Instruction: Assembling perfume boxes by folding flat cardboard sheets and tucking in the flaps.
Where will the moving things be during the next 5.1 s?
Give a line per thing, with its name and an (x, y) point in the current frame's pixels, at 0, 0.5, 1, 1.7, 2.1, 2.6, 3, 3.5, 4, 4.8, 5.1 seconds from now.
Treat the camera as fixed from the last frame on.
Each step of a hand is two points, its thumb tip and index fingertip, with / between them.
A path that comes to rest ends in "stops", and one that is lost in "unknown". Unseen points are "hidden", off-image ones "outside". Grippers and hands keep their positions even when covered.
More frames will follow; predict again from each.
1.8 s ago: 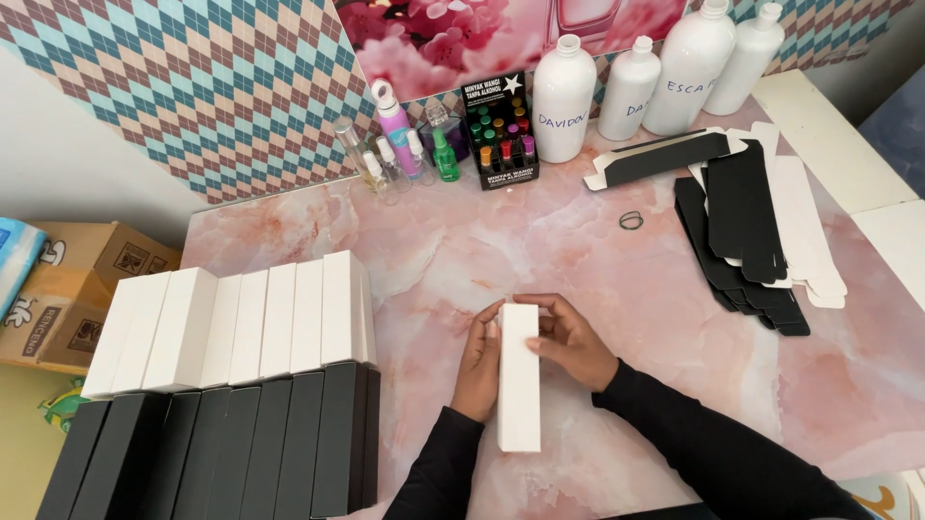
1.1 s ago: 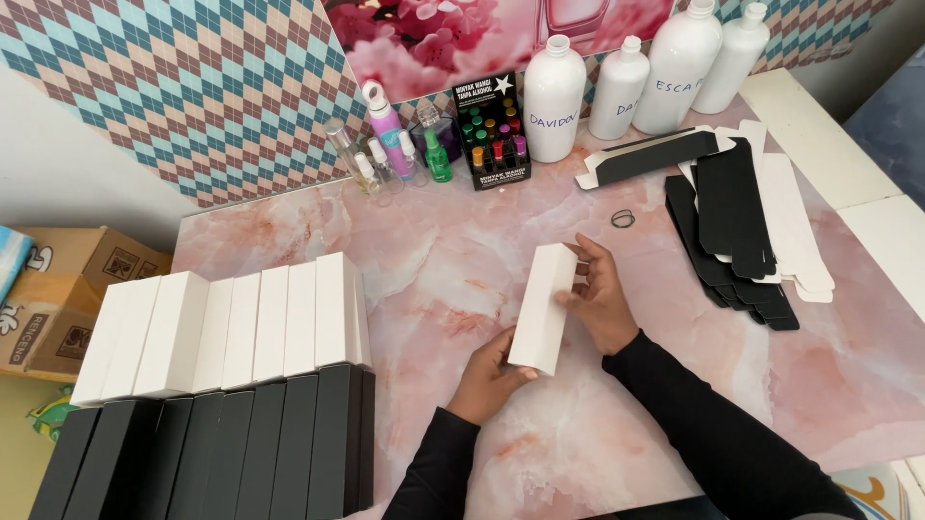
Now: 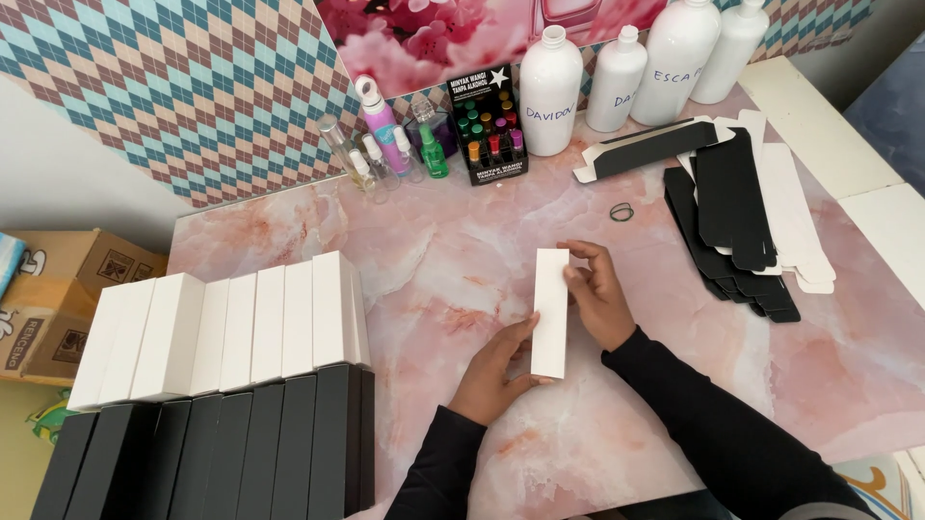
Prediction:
left hand: (553, 381)/(538, 315) (553, 391)/(524, 308) (553, 388)/(529, 314) (559, 401)/(536, 314) stops
right hand: (570, 268)/(568, 242) (523, 331)/(536, 261) (559, 269)/(560, 251) (560, 268)/(558, 257) (524, 346)/(528, 269) (562, 266)/(564, 254) (526, 352)/(526, 270) (558, 269)/(555, 261) (526, 341)/(529, 263) (528, 328)/(537, 263) (535, 290)/(539, 258)

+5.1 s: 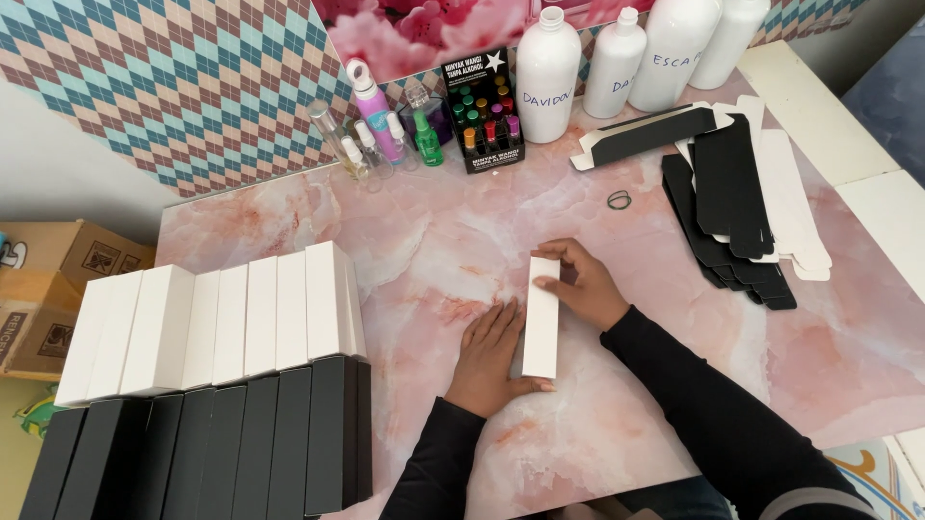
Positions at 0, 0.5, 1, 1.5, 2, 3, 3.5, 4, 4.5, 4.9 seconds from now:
white folded perfume box: (542, 318) (536, 316) (534, 317) (537, 314) (547, 313) (547, 314) (546, 315) (547, 313) (544, 311) (530, 296)
left hand: (558, 389)/(525, 307) (556, 391)/(528, 300) (555, 387)/(515, 299) (559, 387)/(521, 307) (556, 381)/(528, 313) (552, 372)/(529, 315) (553, 377)/(529, 318) (553, 377)/(529, 315) (551, 380)/(547, 319) (518, 348)/(518, 302)
right hand: (534, 280)/(538, 247) (551, 264)/(547, 244) (527, 355)/(522, 251) (527, 295)/(536, 243) (555, 257)/(557, 237) (532, 295)/(535, 254) (527, 317)/(530, 248) (566, 251)/(566, 235) (562, 248)/(553, 248) (555, 255)/(554, 244)

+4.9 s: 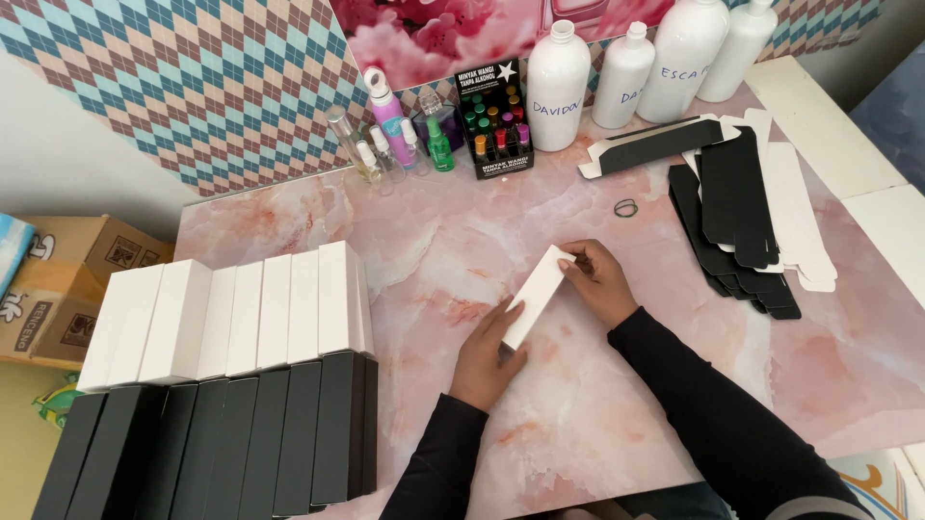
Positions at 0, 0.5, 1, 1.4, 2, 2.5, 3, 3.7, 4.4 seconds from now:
white folded perfume box: (536, 298) (531, 293) (521, 292) (498, 304) (255, 348) (191, 316) (194, 311) (204, 290) (204, 290)
left hand: (523, 349)/(524, 303) (515, 342)/(527, 303) (513, 339)/(518, 305) (487, 358)/(495, 323) (279, 414)/(254, 373) (231, 383)/(203, 344) (234, 362)/(208, 330) (365, 362)/(329, 278) (577, 381)/(573, 325)
right hand: (561, 258)/(560, 248) (553, 267)/(556, 243) (540, 279)/(542, 251) (522, 280)/(526, 265) (271, 311)/(274, 287) (205, 304)/(202, 274) (207, 292)/(206, 266) (320, 339)/(306, 315) (553, 355)/(547, 352)

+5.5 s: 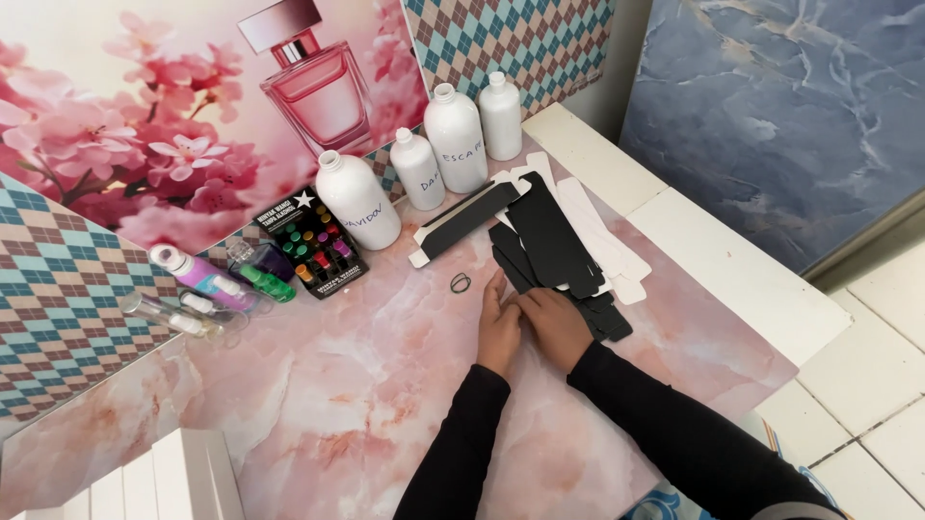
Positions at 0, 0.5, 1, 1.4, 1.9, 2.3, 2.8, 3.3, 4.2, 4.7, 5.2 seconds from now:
flat black cardboard box blank: (523, 277) (526, 273) (527, 270) (530, 268) (502, 289) (428, 406) (375, 438) (363, 435) stops
left hand: (515, 310)/(499, 269) (514, 286)/(498, 259) (515, 270)/(500, 254) (522, 267)/(505, 253) (481, 296)/(451, 281) (392, 402)/(374, 392) (352, 438)/(337, 433) (340, 445)/(328, 437) (354, 441)/(340, 421) (380, 456)/(338, 421) (384, 457)/(339, 421)
right hand: (519, 317)/(514, 306) (528, 309)/(519, 302) (527, 306)/(520, 305) (527, 304)/(524, 303) (515, 313)/(509, 301) (499, 336)/(498, 327) (406, 428)/(399, 414) (398, 417)/(394, 413) (397, 414)/(385, 414) (392, 428)/(376, 427) (398, 422)/(379, 429)

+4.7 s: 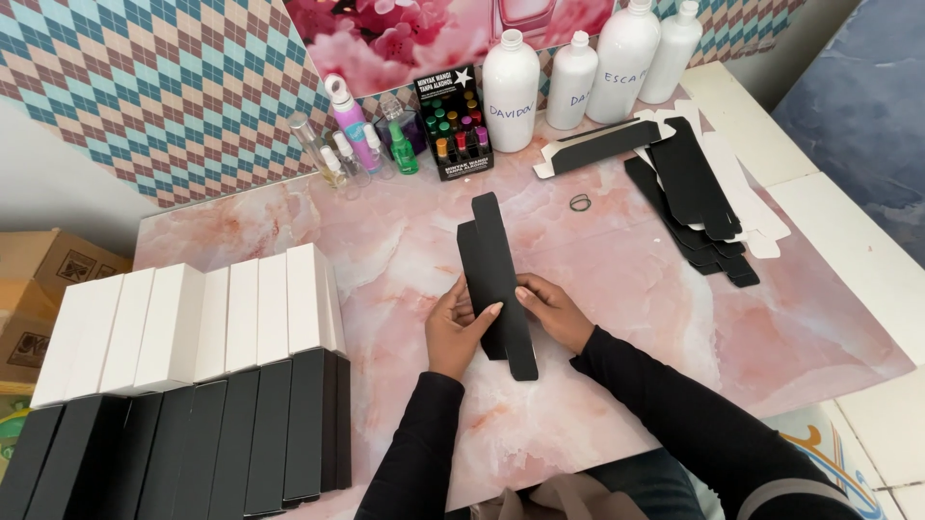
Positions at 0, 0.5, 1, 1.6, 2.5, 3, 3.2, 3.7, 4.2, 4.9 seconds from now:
flat black cardboard box blank: (494, 286) (495, 288) (493, 292) (497, 302) stops
left hand: (500, 310)/(463, 273) (506, 310)/(466, 272) (508, 312)/(474, 272) (500, 314)/(462, 270) (527, 340)/(492, 283) (525, 338)/(495, 283) (524, 338)/(495, 283) (526, 335)/(494, 283) (526, 336)/(495, 283) (526, 335)/(477, 288)
right hand: (516, 290)/(497, 287) (518, 290)/(495, 293) (505, 297)/(498, 284) (503, 305)/(518, 282) (487, 253)/(510, 242) (520, 316)/(540, 296) (518, 301)/(540, 287) (512, 263)/(531, 254) (545, 345)/(559, 332) (483, 286)/(496, 268)

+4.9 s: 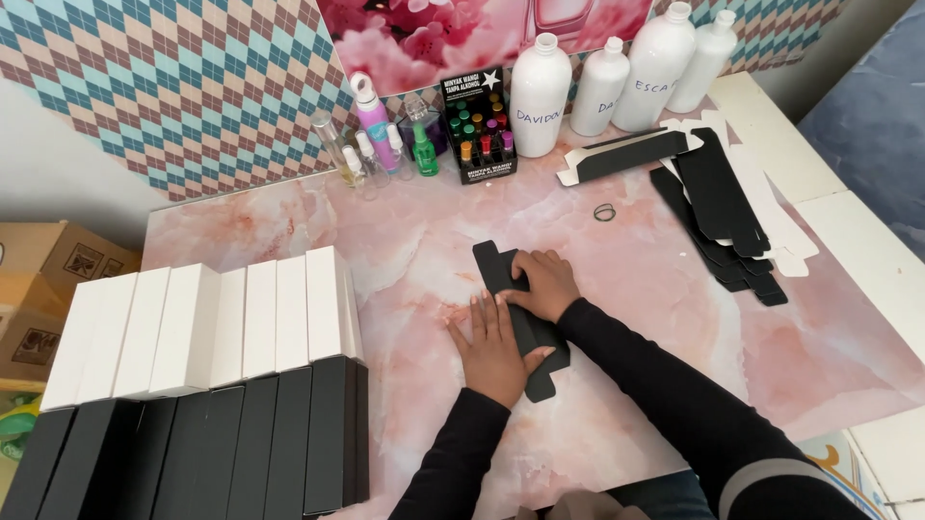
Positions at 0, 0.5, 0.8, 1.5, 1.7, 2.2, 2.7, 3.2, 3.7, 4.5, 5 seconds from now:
flat black cardboard box blank: (522, 318) (519, 315) (520, 316) (519, 319) (520, 318) (517, 317) (505, 322) stops
left hand: (552, 349)/(501, 299) (548, 379)/(521, 338) (549, 378)/(520, 335) (525, 339)/(502, 303) (518, 334)/(503, 302) (508, 325)/(487, 290) (509, 335)/(480, 288) (515, 339)/(491, 298) (530, 348)/(497, 298) (516, 333)/(498, 299) (503, 327)/(497, 297)
right hand: (504, 296)/(519, 278) (479, 268)/(505, 256) (490, 298)/(511, 286) (511, 344)/(526, 328) (526, 385)/(541, 362) (545, 342)/(548, 313) (515, 371)/(513, 337) (516, 320)/(501, 303) (513, 270)/(518, 230) (517, 273)/(529, 247) (518, 363)/(529, 332)

